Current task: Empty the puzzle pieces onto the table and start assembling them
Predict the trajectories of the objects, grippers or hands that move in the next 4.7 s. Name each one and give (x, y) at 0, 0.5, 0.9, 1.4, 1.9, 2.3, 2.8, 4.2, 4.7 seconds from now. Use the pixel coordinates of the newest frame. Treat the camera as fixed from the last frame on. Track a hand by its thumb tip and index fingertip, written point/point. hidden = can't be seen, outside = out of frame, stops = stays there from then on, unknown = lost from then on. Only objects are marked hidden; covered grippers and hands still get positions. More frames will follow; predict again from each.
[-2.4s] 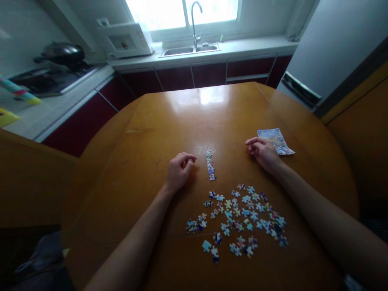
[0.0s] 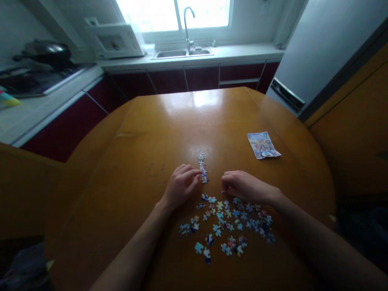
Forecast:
pale patterned puzzle piece: (224, 191) (205, 148) (198, 151) (201, 154) hidden hidden hidden (200, 154) (200, 154)
turquoise puzzle piece: (199, 247) (199, 247) (199, 247) (199, 247) (199, 247) (199, 247) (199, 247) (199, 247) (195, 254)
left hand: (199, 176)/(202, 175) (197, 160)/(199, 160) (200, 164)/(202, 160) (199, 164)/(202, 159) (199, 163)/(204, 159) (199, 162)/(204, 157) (199, 160)/(202, 155) (182, 156)/(188, 152) (185, 156)/(191, 154)
right hand: (228, 189)/(227, 194) (207, 149)/(207, 150) (201, 151)/(200, 153) (202, 152)/(200, 153) (201, 148)/(198, 144) (215, 211)/(213, 216) (240, 227)/(235, 234) (214, 246)/(211, 250) (201, 252)/(198, 257)

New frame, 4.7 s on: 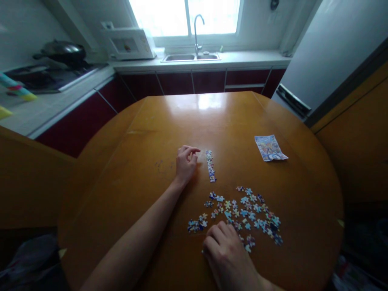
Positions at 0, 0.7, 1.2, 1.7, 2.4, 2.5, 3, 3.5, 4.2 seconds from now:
turquoise puzzle piece: (204, 250) (209, 145) (208, 150) stops
left hand: (194, 154)/(200, 153) (206, 159)/(209, 154) (206, 159)/(209, 154) (206, 159)/(209, 154) (198, 155)/(201, 147) (197, 155)/(200, 148) (197, 155)/(201, 150) stops
right hand: (210, 248)/(207, 253) (208, 146)/(209, 147) (208, 149)/(207, 150) (211, 144)/(208, 146) (238, 142)/(230, 143) (246, 147)/(239, 149) (255, 158)/(248, 159) (251, 161)/(244, 163) (251, 162)/(244, 163)

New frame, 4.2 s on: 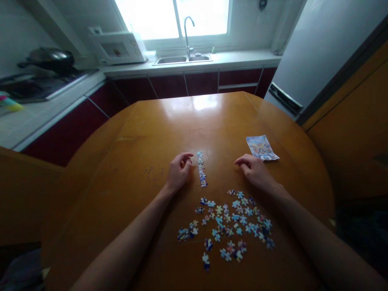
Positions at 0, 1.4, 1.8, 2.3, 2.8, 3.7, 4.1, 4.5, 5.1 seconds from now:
right hand: (242, 165)/(235, 166) (243, 164)/(236, 165) (271, 161)/(265, 158) (270, 212)/(269, 217) (266, 208)/(268, 216) (270, 202)/(266, 203) (269, 202)/(265, 203) (249, 197)/(247, 197) (244, 197)/(241, 197)

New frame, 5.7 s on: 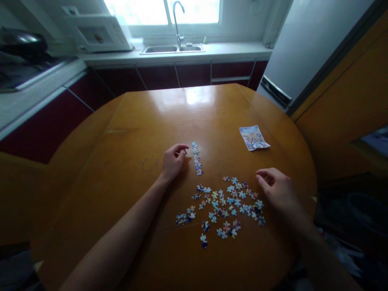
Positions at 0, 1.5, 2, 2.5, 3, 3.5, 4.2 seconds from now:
right hand: (257, 176)/(256, 176) (272, 169)/(268, 168) (272, 170)/(267, 168) (272, 170)/(267, 168) (272, 170)/(267, 169) (271, 171)/(266, 169) (266, 172)/(262, 171)

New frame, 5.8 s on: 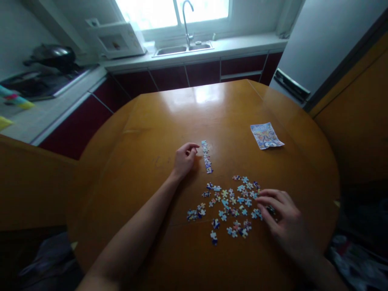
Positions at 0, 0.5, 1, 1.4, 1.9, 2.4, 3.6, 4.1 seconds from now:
right hand: (261, 205)/(257, 202) (273, 190)/(274, 174) (288, 179)/(291, 170) (286, 179)/(284, 175) (285, 179)/(282, 176) (286, 179)/(283, 175) (268, 167)/(266, 164) (274, 200)/(271, 203)

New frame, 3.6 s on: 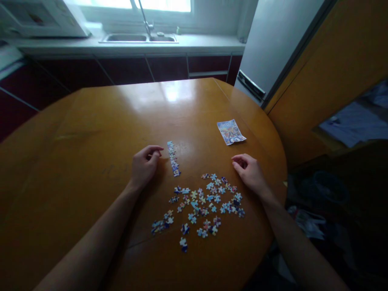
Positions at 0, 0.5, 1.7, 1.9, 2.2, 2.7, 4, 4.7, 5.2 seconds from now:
cream and navy puzzle piece: (235, 208) (235, 208) (235, 208) (235, 209) (235, 209) (239, 214) (247, 207) stops
right hand: (233, 162)/(232, 160) (239, 194)/(237, 196) (242, 203)/(238, 206) (241, 210)/(236, 213) (240, 212)/(234, 210) (242, 210)/(241, 215) (227, 230)/(223, 233) (224, 232)/(220, 235) (224, 233)/(221, 237)

